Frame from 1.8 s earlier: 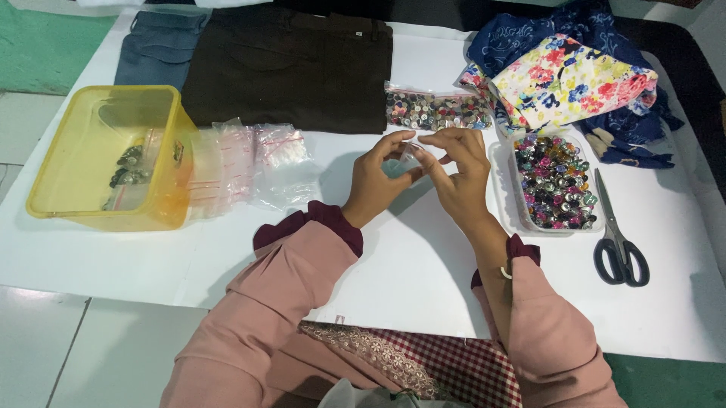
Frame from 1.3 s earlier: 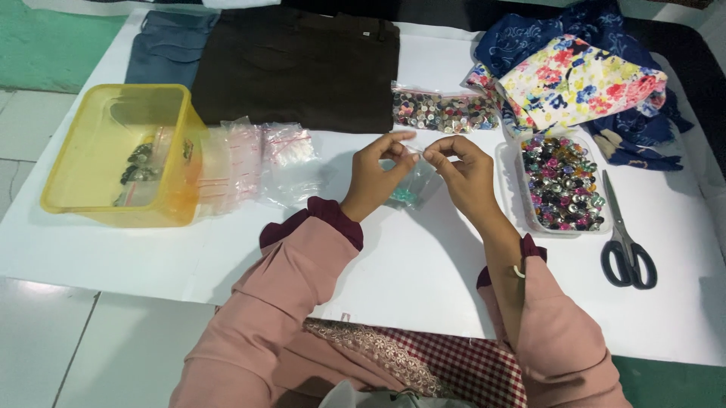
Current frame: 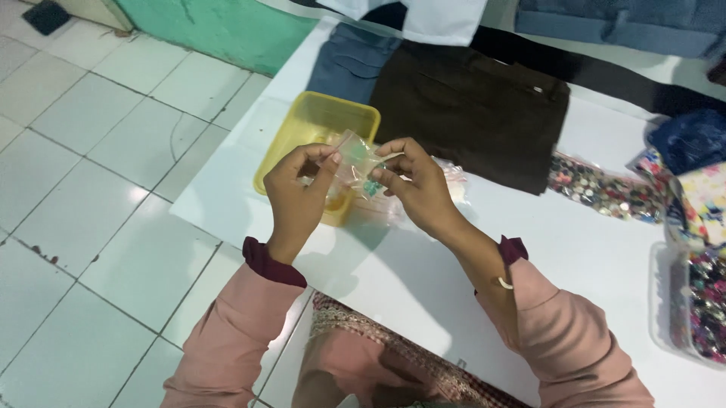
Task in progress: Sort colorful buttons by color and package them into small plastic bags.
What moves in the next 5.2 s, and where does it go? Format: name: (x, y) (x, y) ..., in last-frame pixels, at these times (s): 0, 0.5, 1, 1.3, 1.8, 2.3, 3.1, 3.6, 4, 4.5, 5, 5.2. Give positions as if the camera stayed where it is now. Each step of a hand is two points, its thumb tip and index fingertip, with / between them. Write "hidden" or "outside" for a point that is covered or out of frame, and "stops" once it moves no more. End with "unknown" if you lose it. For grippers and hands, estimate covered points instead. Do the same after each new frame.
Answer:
small zip bag of teal buttons: (358, 164) (328, 145) (336, 157) (339, 156) (344, 154) (350, 153) hidden hidden hidden hidden hidden hidden
pink button: hidden hidden hidden hidden hidden hidden hidden hidden hidden hidden outside (703, 274)
left hand: (337, 156)/(334, 152) (308, 147)/(305, 135) (325, 177)/(324, 160) (328, 161)/(322, 141) (328, 167)/(327, 160) (325, 144)/(328, 138) (634, 237)/(650, 219) (718, 292)/outside (720, 293)/outside outside outside (706, 281)/(715, 272)
right hand: (375, 174)/(377, 155) (344, 137)/(341, 136) (344, 156)/(351, 150) (357, 149)/(358, 152) (354, 140)/(357, 149) (372, 146)/(374, 139) (671, 250)/(672, 236) outside outside outside outside outside

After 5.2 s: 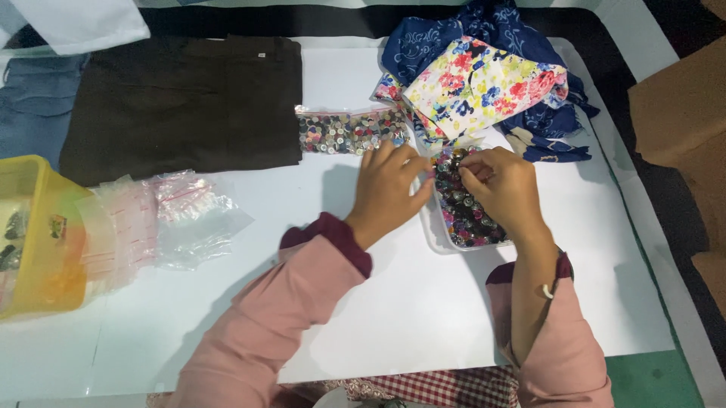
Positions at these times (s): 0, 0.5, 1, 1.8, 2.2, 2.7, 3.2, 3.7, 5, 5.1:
pink button: (431, 173) (324, 209) (328, 208) stops
pink button: (462, 169) (351, 208) (342, 204) stops
pink button: hidden hidden hidden hidden (447, 213) (446, 208) (308, 211) (325, 205) stops
pink button: hidden hidden hidden hidden hidden (475, 198) (363, 203) (346, 209) stops
left hand: (427, 182)/(426, 171) (319, 214)/(320, 210) (331, 212)/(329, 199) (443, 219)/(440, 215) (447, 220)/(443, 214) (446, 213)/(442, 206) (317, 213)/(314, 215) (319, 207)/(314, 204) (485, 229)/(488, 229) (487, 229)/(489, 229)
right hand: (462, 172)/(463, 165) (354, 211)/(351, 208) (363, 206)/(357, 194) (478, 219)/(480, 207) (476, 220)/(477, 206) (476, 204)/(485, 194) (367, 211)/(363, 204) (356, 219)/(348, 198) (507, 228)/(506, 219) (505, 228)/(506, 220)

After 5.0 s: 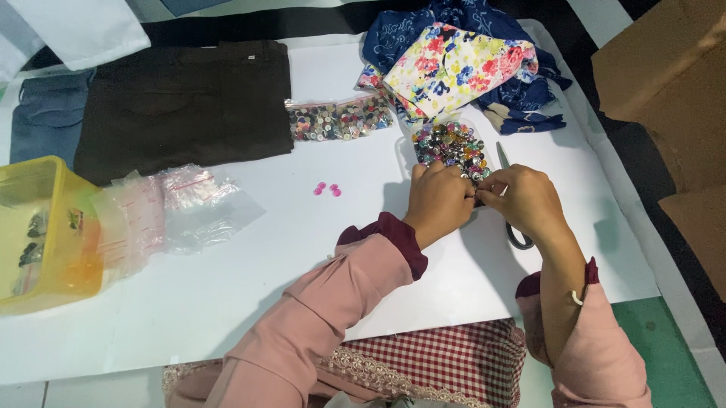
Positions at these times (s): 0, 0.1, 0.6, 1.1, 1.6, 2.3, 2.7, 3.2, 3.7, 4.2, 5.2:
pink button: hidden hidden (402, 174) (310, 200) (315, 196) stops
pink button: hidden hidden (448, 173) (338, 199) stops
pink button: hidden hidden hidden hidden hidden hidden hidden hidden (436, 161) (434, 160) (316, 203)
pink button: hidden hidden hidden hidden hidden hidden hidden hidden hidden (464, 155) (338, 200)
left hand: (465, 197)/(468, 198) (467, 197)/(469, 196) (398, 180)/(397, 172) (310, 205)/(304, 203) (310, 202)/(309, 187) (363, 196)/(366, 181) (424, 164)/(428, 162) (431, 162)/(434, 159) (432, 164)/(430, 163) (434, 163)/(427, 159) (310, 209)/(308, 208)
right hand: (485, 194)/(484, 186) (483, 194)/(484, 187) (446, 178)/(456, 167) (341, 203)/(344, 196) (336, 202)/(332, 186) (438, 145)/(433, 135) (474, 157)/(472, 148) (474, 158)/(470, 150) (468, 158)/(474, 155) (466, 157)/(471, 157) (345, 202)/(344, 199)

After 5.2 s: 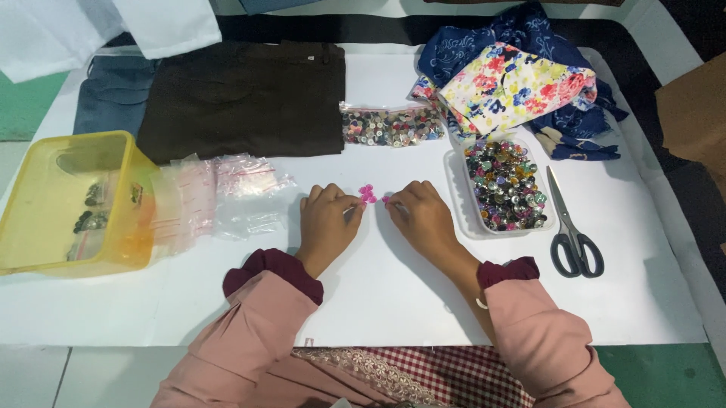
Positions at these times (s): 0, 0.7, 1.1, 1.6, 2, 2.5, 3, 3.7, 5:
small clear zip bag for pink buttons: (258, 206) (258, 206) (258, 206) (272, 198) (321, 186) (358, 180) (370, 189) (356, 185) (347, 179)
left hand: (360, 209)/(357, 208) (296, 212)/(303, 180) (279, 222)/(273, 167) (268, 203)/(268, 177) (321, 167)/(324, 167) (347, 166)/(346, 166) (376, 201)/(373, 154) (367, 196)/(358, 166) (368, 188)/(349, 147)
right hand: (395, 206)/(394, 204) (329, 220)/(323, 210) (304, 219)/(302, 214) (311, 219)/(314, 218) (335, 205)/(336, 204) (366, 171)/(361, 165) (374, 183)/(371, 175) (377, 175)/(373, 171) (381, 168)/(372, 158)

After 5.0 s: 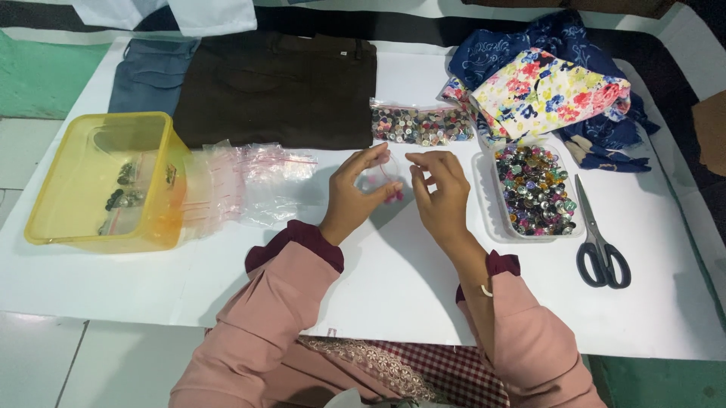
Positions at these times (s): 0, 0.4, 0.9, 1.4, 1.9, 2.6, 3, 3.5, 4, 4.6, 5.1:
pink button: (389, 199) (389, 199) (389, 199) (389, 199) (389, 199) (389, 199) (389, 199) (389, 199) (387, 200) (406, 169) hidden
left hand: (402, 185)/(387, 144) (396, 177)/(378, 139) (399, 182)/(375, 134) (405, 192)/(390, 142) (401, 182)/(379, 136) (399, 185)/(381, 139) (403, 191)/(392, 144) (392, 176)/(375, 137) (388, 170)/(370, 136) (398, 177)/(376, 136) (401, 186)/(388, 143)
right hand: (416, 167)/(408, 156) (397, 199)/(393, 187) (409, 170)/(406, 164) (399, 170)/(399, 162) (404, 189)/(400, 175) (417, 174)/(414, 166) (400, 174)/(395, 161) (411, 178)/(398, 169) (392, 194)/(390, 188) (406, 168)/(406, 162) (415, 173)/(397, 166)

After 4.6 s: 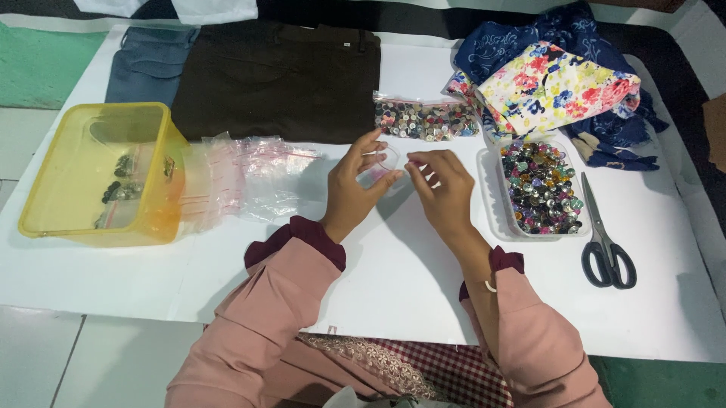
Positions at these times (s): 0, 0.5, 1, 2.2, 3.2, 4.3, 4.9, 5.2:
small clear zip bag for pink buttons: (382, 168) (391, 176) (394, 187) (73, 164) (119, 181) hidden hidden hidden
left hand: (401, 172)/(379, 131) (405, 181)/(392, 137) (389, 165)/(396, 163) (28, 178)/(0, 158) (88, 180)/(89, 171) (492, 189)/(499, 180) (525, 196)/(531, 183) (526, 195)/(529, 186)
right hand: (409, 164)/(410, 157) (419, 168)/(401, 161) (398, 170)/(410, 146) (109, 152)/(93, 142) (129, 160)/(130, 160) (543, 187)/(538, 175) (543, 200)/(545, 186) (546, 198)/(545, 188)

